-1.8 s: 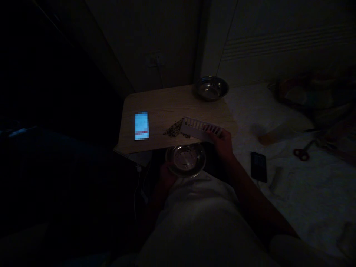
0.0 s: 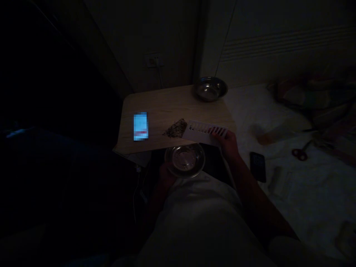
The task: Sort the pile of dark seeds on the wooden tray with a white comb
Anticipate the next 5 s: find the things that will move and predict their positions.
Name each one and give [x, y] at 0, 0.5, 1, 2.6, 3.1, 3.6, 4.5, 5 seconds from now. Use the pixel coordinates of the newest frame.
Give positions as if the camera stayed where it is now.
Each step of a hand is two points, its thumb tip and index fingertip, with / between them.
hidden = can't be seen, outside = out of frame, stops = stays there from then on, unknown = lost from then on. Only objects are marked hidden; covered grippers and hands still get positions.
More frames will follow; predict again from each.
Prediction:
white wide-tooth comb: [205, 133] [212, 132] [208, 131] [209, 130] [214, 133] [213, 135] [212, 136] [211, 138]
left hand: [173, 161]/[174, 158] [173, 162]/[173, 159] [179, 163]/[180, 158] stops
right hand: [212, 134]/[212, 132] [218, 132]/[218, 129] [214, 131]/[213, 129] [214, 132]/[214, 130] [220, 134]/[220, 132] [220, 136]/[220, 133] [218, 137]/[219, 134] [217, 138]/[218, 136]

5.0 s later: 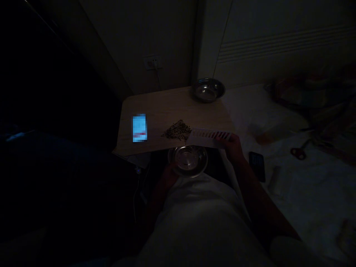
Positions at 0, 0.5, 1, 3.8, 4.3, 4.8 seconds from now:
white wide-tooth comb: [209, 139] [208, 136] [209, 136] [209, 137] [204, 138] [200, 130]
right hand: [216, 139]/[216, 137] [215, 137]/[215, 135] [214, 138]/[214, 136] [214, 138]/[215, 136] [211, 138]/[211, 136] [205, 130]/[205, 128]

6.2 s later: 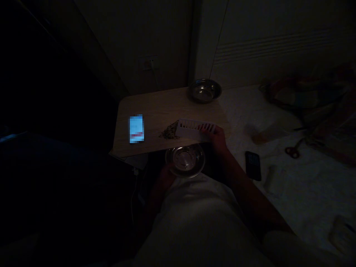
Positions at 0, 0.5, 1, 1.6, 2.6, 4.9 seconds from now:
right hand: [202, 130]/[202, 128] [202, 132]/[203, 130] [203, 132]/[203, 130] [204, 135]/[204, 133] [204, 136]/[204, 134] [196, 136]/[196, 133]

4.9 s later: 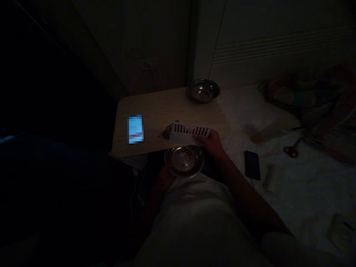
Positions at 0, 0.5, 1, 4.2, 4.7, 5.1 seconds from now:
white wide-tooth comb: [190, 133] [195, 130] [197, 128] [196, 130] stops
right hand: [195, 136]/[195, 133] [199, 132]/[200, 128] [201, 130]/[202, 127] [200, 133]/[201, 130] stops

